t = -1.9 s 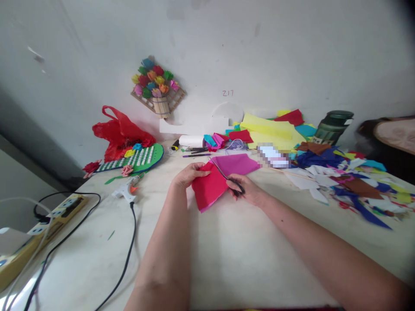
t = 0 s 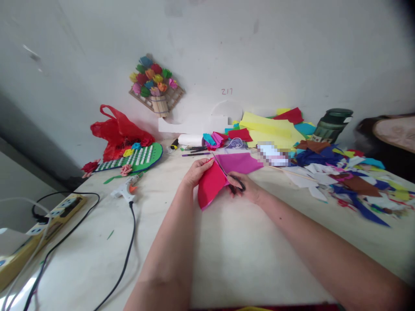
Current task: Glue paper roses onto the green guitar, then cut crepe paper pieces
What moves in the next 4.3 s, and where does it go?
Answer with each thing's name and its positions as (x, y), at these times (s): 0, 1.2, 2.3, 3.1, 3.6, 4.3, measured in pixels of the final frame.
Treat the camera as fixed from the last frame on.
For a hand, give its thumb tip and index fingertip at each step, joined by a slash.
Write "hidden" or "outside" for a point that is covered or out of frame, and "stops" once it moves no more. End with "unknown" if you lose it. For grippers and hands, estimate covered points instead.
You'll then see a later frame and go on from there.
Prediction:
red paper square: (212, 183) (212, 183) (212, 184) (213, 185) (213, 185) (203, 178)
folded pink crepe paper piece: (207, 205) (208, 205) (208, 206) (208, 208) (208, 207) (209, 194)
left hand: (214, 161)/(212, 167) (212, 161)/(210, 166) (213, 163)/(213, 167) (216, 165)/(214, 168) (216, 164)/(215, 168) (200, 158)/(199, 162)
right hand: (226, 178)/(227, 183) (225, 176)/(228, 181) (221, 173)/(226, 178) (222, 172)/(225, 178) (221, 170)/(225, 177) (236, 176)/(241, 176)

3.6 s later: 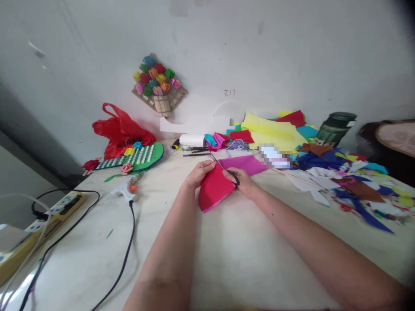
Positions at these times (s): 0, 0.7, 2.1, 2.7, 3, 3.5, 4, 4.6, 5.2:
black-handled scissors: (226, 172) (236, 175) (253, 197) stops
red paper square: (215, 186) (204, 178) (210, 184) (175, 177) (165, 179) (159, 184) stops
folded pink crepe paper piece: (209, 208) (209, 195) (228, 186) (215, 184) (215, 186) (215, 186) (215, 181) (221, 184) (198, 175)
left hand: (217, 165)/(216, 168) (202, 159)/(200, 163) (195, 171)/(199, 176) (162, 173)/(164, 177) (159, 177)/(139, 177) (184, 177)/(175, 173) (209, 173)/(208, 176) (210, 172)/(209, 184) (187, 169)/(190, 181)
right hand: (223, 171)/(226, 178) (237, 178)/(242, 178) (225, 177)/(226, 183) (231, 181)/(229, 183) (231, 181)/(230, 178) (225, 189)/(225, 175) (224, 183)/(231, 163) (225, 184)/(225, 183) (242, 173)/(241, 169)

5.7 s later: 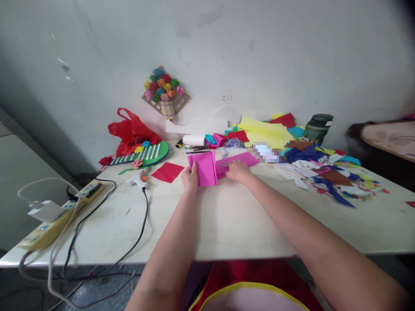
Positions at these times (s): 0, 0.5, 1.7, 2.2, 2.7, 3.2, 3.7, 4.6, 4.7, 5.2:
black-handled scissors: (226, 168) (226, 168) (226, 168) (226, 168) (226, 168) (234, 173) (238, 161) (235, 157) (235, 155) (231, 158)
folded pink crepe paper piece: (204, 168) (208, 171) (213, 166) (213, 164) (212, 164) (205, 161) (202, 158) (212, 158) (212, 156) (200, 160)
left hand: (195, 162)/(194, 174) (201, 163)/(201, 172) (210, 168)/(211, 168) (210, 171)/(213, 171) (210, 171)/(210, 170) (204, 168)/(203, 167) (201, 166)/(201, 165) (185, 161)/(207, 159) (190, 162)/(208, 159) (207, 163)/(206, 161)
right hand: (227, 171)/(228, 167) (230, 173)/(230, 169) (234, 154)/(224, 166) (224, 166)/(226, 168) (230, 159)/(228, 165) (239, 178)/(236, 173) (236, 169)/(236, 164) (226, 163)/(231, 154) (226, 161)/(231, 153) (220, 165)/(225, 157)

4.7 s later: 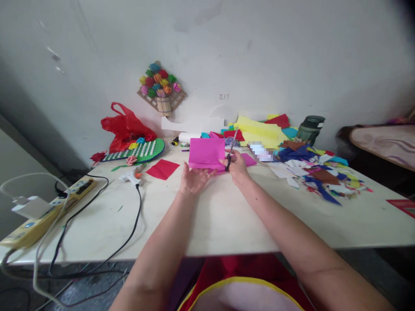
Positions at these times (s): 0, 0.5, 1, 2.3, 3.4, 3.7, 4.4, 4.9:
black-handled scissors: (230, 154) (226, 156) (217, 166) (236, 148) (212, 171) stops
folded pink crepe paper piece: (207, 154) (196, 158) (189, 156) (208, 161) (183, 154) stops
left hand: (185, 159)/(203, 157) (202, 161)/(201, 159) (194, 159)/(192, 156) (215, 170)/(212, 166) (193, 160)/(189, 158) (194, 160)/(191, 159) stops
right hand: (220, 159)/(226, 152) (215, 163)/(221, 156) (211, 166)/(212, 170) (226, 154)/(228, 145) (207, 172)/(210, 174) stops

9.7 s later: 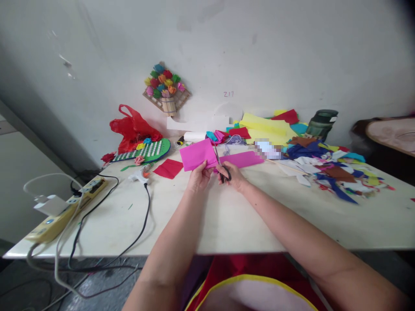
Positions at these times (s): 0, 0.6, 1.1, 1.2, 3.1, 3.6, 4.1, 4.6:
black-handled scissors: (221, 166) (229, 162) (236, 179) (237, 178) (261, 170) (261, 170) (261, 170) hidden
folded pink crepe paper piece: (198, 155) (194, 154) (186, 155) (186, 155) (194, 157) (194, 153) (196, 151) (225, 141)
left hand: (206, 162)/(205, 160) (203, 161)/(201, 159) (196, 160)/(192, 158) (196, 160)/(191, 158) (201, 162)/(199, 160) (201, 157)/(199, 155) (203, 156)/(201, 154) (210, 157)/(205, 161)
right hand: (215, 165)/(222, 171) (220, 162)/(227, 163) (233, 180)/(238, 184) (236, 181)/(240, 184) unknown

